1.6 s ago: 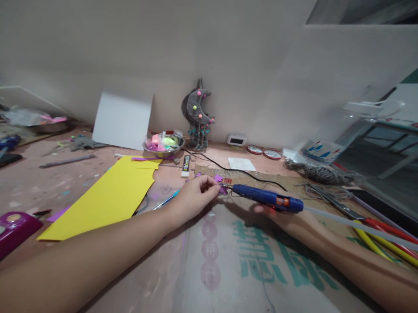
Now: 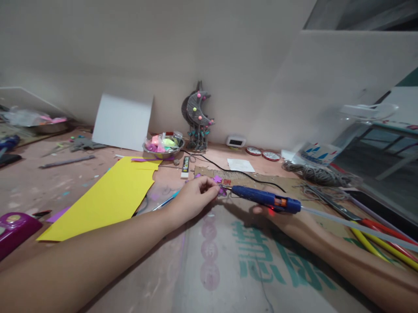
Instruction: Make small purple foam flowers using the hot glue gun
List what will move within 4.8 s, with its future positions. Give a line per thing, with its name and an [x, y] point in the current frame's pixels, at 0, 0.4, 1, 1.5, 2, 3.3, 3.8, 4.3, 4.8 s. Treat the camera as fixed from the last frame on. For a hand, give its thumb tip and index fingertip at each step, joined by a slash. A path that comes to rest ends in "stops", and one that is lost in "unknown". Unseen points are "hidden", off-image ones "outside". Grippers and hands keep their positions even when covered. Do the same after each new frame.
blue hot glue gun: [269, 199] [268, 203] [268, 150] [259, 156] stops
right hand: [253, 205]/[254, 203] [253, 207]/[260, 208] [260, 157]/[265, 161] [263, 167]/[265, 167] [236, 186]/[229, 168] [233, 194]/[229, 185] [234, 194]/[232, 185] [234, 195]/[226, 188] [236, 194]/[229, 189]

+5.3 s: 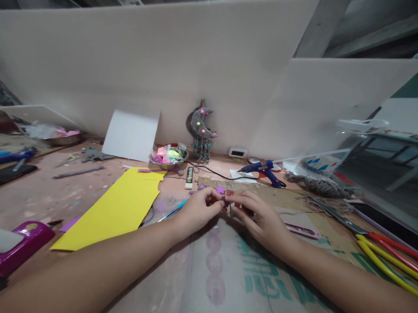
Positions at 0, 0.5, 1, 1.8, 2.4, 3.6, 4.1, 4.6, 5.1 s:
left hand: [224, 203]/[223, 205] [228, 201]/[223, 203] [228, 205]/[226, 206] [229, 211]/[226, 212] [228, 211]/[226, 212] [227, 201]/[222, 204] [225, 200]/[221, 202] [224, 199]/[222, 200] [229, 203]/[225, 207]
right hand: [236, 208]/[226, 202] [234, 201]/[230, 203] [235, 202]/[233, 205] [233, 206]/[230, 208] [232, 206]/[230, 208] [241, 194]/[241, 203] [235, 199]/[234, 190] [236, 205]/[233, 201] [240, 200]/[238, 202]

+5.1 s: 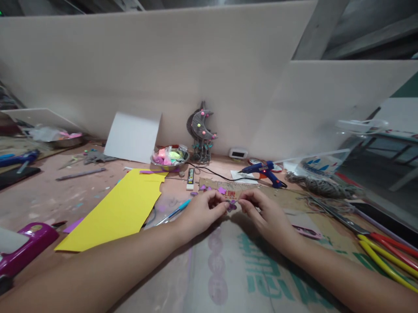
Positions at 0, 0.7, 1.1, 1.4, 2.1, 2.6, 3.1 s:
right hand: [241, 201]/[239, 203] [239, 202]/[235, 204] [235, 204]/[232, 210] [234, 207]/[231, 212] [235, 207]/[228, 198] [242, 214]/[242, 198] [269, 179]/[273, 175]

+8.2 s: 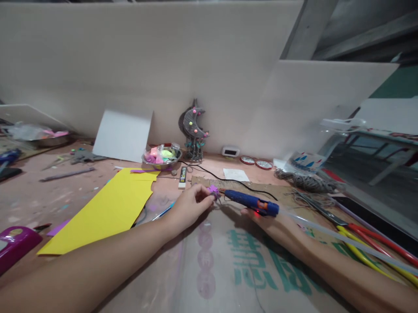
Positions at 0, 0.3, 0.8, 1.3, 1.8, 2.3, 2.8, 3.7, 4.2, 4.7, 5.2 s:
blue hot glue gun: [252, 203] [279, 172] [250, 165] stops
left hand: [215, 197]/[210, 200] [216, 197]/[211, 201] [216, 198]/[212, 202] [215, 198]/[211, 199] [216, 200]/[213, 201] [216, 193]/[213, 198] [217, 197]/[215, 199] [217, 199]/[216, 200] [220, 203]/[219, 201] [217, 202]/[218, 204] [216, 200]/[219, 204]
right hand: [245, 208]/[246, 209] [267, 177]/[262, 191] [246, 169]/[252, 176] [262, 186]/[262, 180] [220, 195]/[218, 199] [224, 192]/[224, 197] [221, 196]/[220, 201] [223, 195]/[221, 202] [220, 196]/[219, 203] [221, 198]/[218, 202] [221, 199]/[216, 192]

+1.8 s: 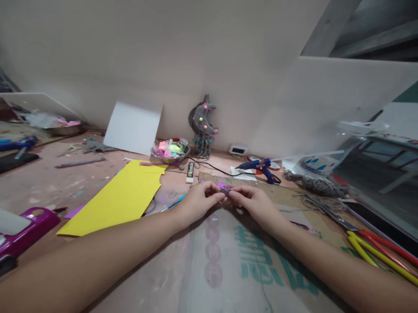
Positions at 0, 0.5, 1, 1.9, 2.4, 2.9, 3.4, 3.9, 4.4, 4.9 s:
left hand: [225, 196]/[221, 197] [225, 189]/[221, 194] [227, 193]/[224, 195] [226, 195]/[224, 196] [229, 200]/[228, 197] [226, 198]/[226, 200] [225, 196]/[227, 200] [226, 195]/[227, 200] [227, 198]/[228, 200] [215, 179]/[213, 193]

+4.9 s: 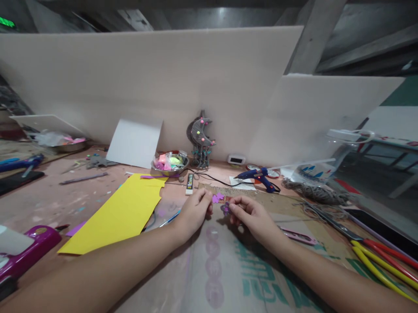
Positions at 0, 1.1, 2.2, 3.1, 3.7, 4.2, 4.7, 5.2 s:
pink thread snips: [296, 236] [296, 236] [296, 236] [296, 236] [291, 234] [288, 234] [273, 219] [246, 208]
left hand: [213, 191]/[212, 206] [225, 210]/[226, 212] [223, 206]/[224, 209] [225, 212]/[230, 210] [224, 208]/[220, 213] [223, 206]/[219, 212] stops
right hand: [229, 204]/[229, 207] [228, 203]/[230, 208] [228, 204]/[225, 210] [230, 205]/[230, 209] [241, 195]/[239, 190] [286, 235]/[279, 233] [273, 220]/[258, 211] [244, 213]/[236, 197]

